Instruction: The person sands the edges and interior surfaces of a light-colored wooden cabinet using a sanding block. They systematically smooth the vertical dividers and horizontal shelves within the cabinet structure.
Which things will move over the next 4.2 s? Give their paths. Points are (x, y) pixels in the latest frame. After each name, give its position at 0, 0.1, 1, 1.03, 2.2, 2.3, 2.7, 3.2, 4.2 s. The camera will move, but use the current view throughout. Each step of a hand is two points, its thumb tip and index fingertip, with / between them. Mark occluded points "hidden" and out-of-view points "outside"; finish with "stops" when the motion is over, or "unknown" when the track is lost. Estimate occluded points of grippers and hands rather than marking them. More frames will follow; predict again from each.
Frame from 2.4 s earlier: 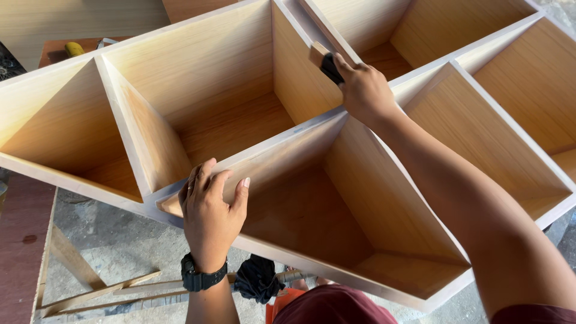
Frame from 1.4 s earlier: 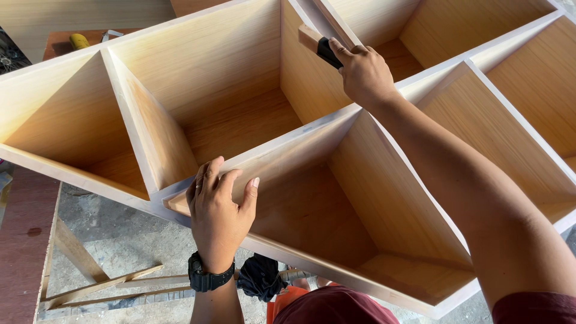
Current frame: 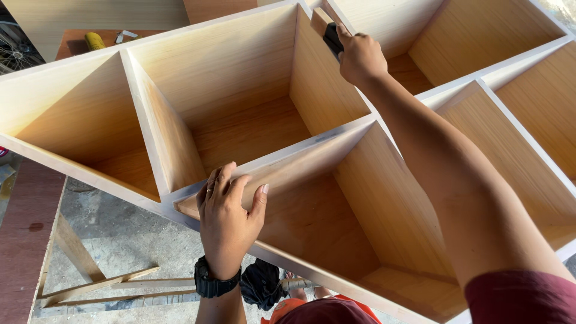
wooden sanding block with black sandpaper: (334, 39) (340, 51) (318, 21) (318, 18) (385, 118) (408, 134) (428, 115) (418, 108) (399, 98)
left hand: (262, 187)/(250, 181) (264, 187)/(251, 182) (263, 187)/(251, 182) (263, 187)/(250, 182) (264, 186)/(251, 179) (265, 185)/(251, 178) (265, 184)/(251, 178) (265, 185)/(251, 179) (264, 186)/(231, 156)
right hand: (344, 54)/(340, 25) (350, 68)/(346, 35) (329, 35)/(322, 6) (329, 34)/(323, 6) (396, 141)/(391, 105) (417, 156)/(413, 125) (437, 134)/(437, 104) (426, 127)/(426, 96) (416, 112)/(402, 85)

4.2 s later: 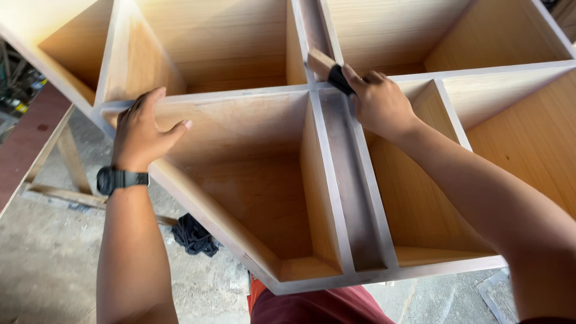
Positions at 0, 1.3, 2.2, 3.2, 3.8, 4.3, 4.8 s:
wooden sanding block with black sandpaper: (341, 79) (343, 67) (349, 62) (350, 81) (346, 58) (346, 63) (345, 78)
left hand: (186, 125)/(162, 89) (189, 125)/(173, 99) stops
right hand: (357, 98)/(346, 66) (353, 87)/(351, 53) (352, 82)/(358, 50) (357, 102)/(359, 68) (350, 77)/(354, 45) (352, 83)/(353, 50) (353, 101)/(352, 64)

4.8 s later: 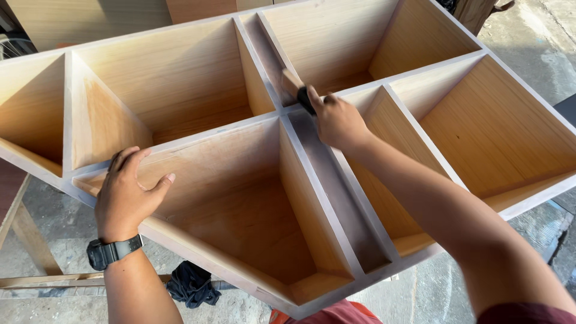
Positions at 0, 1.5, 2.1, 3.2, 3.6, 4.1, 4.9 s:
wooden sanding block with black sandpaper: (307, 99) (292, 91) (304, 104) (287, 103) (282, 103) (295, 105) (289, 104)
left hand: (169, 178)/(150, 152) (168, 176)/(147, 151) (167, 175)/(147, 153) (369, 236)/(333, 208) (369, 242)/(339, 215) stops
right hand: (319, 118)/(310, 86) (306, 106)/(296, 81) (320, 117)/(307, 93) (304, 111)/(282, 90) (299, 111)/(277, 91) (313, 112)/(291, 94) (306, 110)/(282, 92)

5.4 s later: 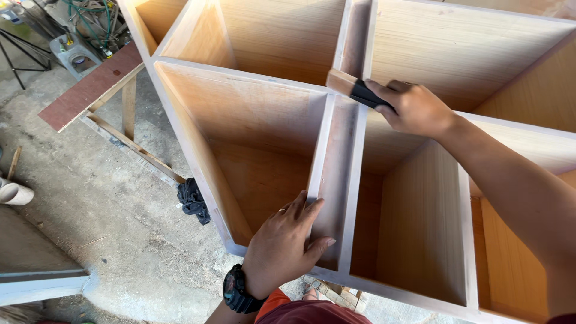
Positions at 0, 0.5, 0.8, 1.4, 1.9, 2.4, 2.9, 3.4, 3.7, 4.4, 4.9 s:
wooden sanding block with black sandpaper: (366, 94) (368, 90) (370, 95) (348, 87) (320, 82) (319, 82) (283, 76) (254, 69) (238, 67) (204, 55) (201, 52)
left hand: (331, 239)/(323, 200) (333, 239)/(324, 202) (331, 239)/(323, 202) (330, 240)/(323, 202) (330, 241)/(322, 202) (308, 244)/(301, 214) (209, 164)/(206, 152) (206, 158)/(201, 174) (204, 160)/(204, 175) (194, 157)/(193, 173) (195, 157)/(195, 173)
right hand: (382, 108)/(368, 82) (382, 105)/(370, 77) (380, 106)/(368, 79) (360, 102)/(348, 74) (332, 95)/(318, 67) (332, 96)/(318, 68) (296, 89)/(281, 62) (268, 82)/(254, 59) (249, 80)/(238, 57) (216, 67)/(203, 42) (212, 65)/(201, 39)

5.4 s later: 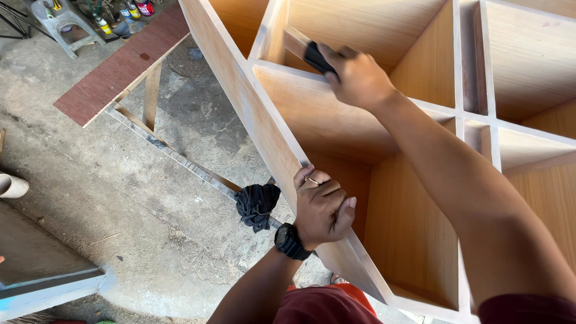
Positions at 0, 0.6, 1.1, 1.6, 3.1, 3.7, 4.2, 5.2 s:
wooden sanding block with black sandpaper: (319, 59) (300, 52) (287, 52) (269, 50) (254, 44) (266, 53) (247, 33) (258, 54)
left hand: (351, 198)/(337, 211) (348, 199)/(336, 212) (348, 198)/(334, 212) (349, 199)/(339, 214) (258, 102)/(257, 90) (258, 97)/(258, 89) (256, 95)/(257, 91) (253, 90)/(255, 88)
right hand: (330, 75)/(319, 43) (310, 70)/(301, 38) (300, 68)/(289, 36) (282, 64)/(269, 35) (268, 66)/(258, 35) (277, 71)/(271, 45) (253, 53)/(249, 27) (268, 77)/(262, 47)

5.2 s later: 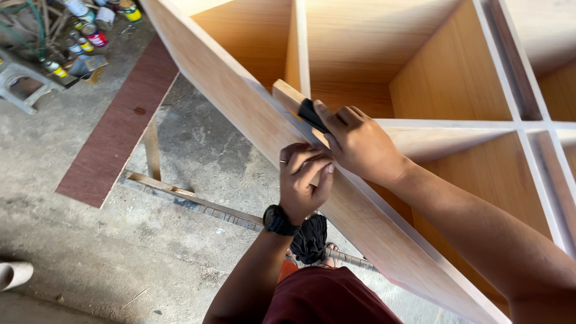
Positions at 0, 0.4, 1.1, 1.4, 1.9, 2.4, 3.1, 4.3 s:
wooden sanding block with black sandpaper: (313, 115) (310, 78) (371, 119) (376, 114) (391, 112) (381, 112) (479, 92) (465, 111)
left hand: (330, 163)/(333, 161) (327, 163)/(331, 159) (362, 118)/(351, 121) (388, 100)/(370, 112) (384, 100)/(369, 102) (377, 96)/(361, 102) (317, 86)/(312, 85) (303, 95)/(303, 91)
right hand: (328, 136)/(318, 108) (320, 98)/(311, 61) (372, 133)/(367, 97) (384, 130)/(387, 112) (396, 129)/(395, 113) (379, 130)/(383, 110) (484, 108)/(492, 94) (469, 126)/(468, 120)

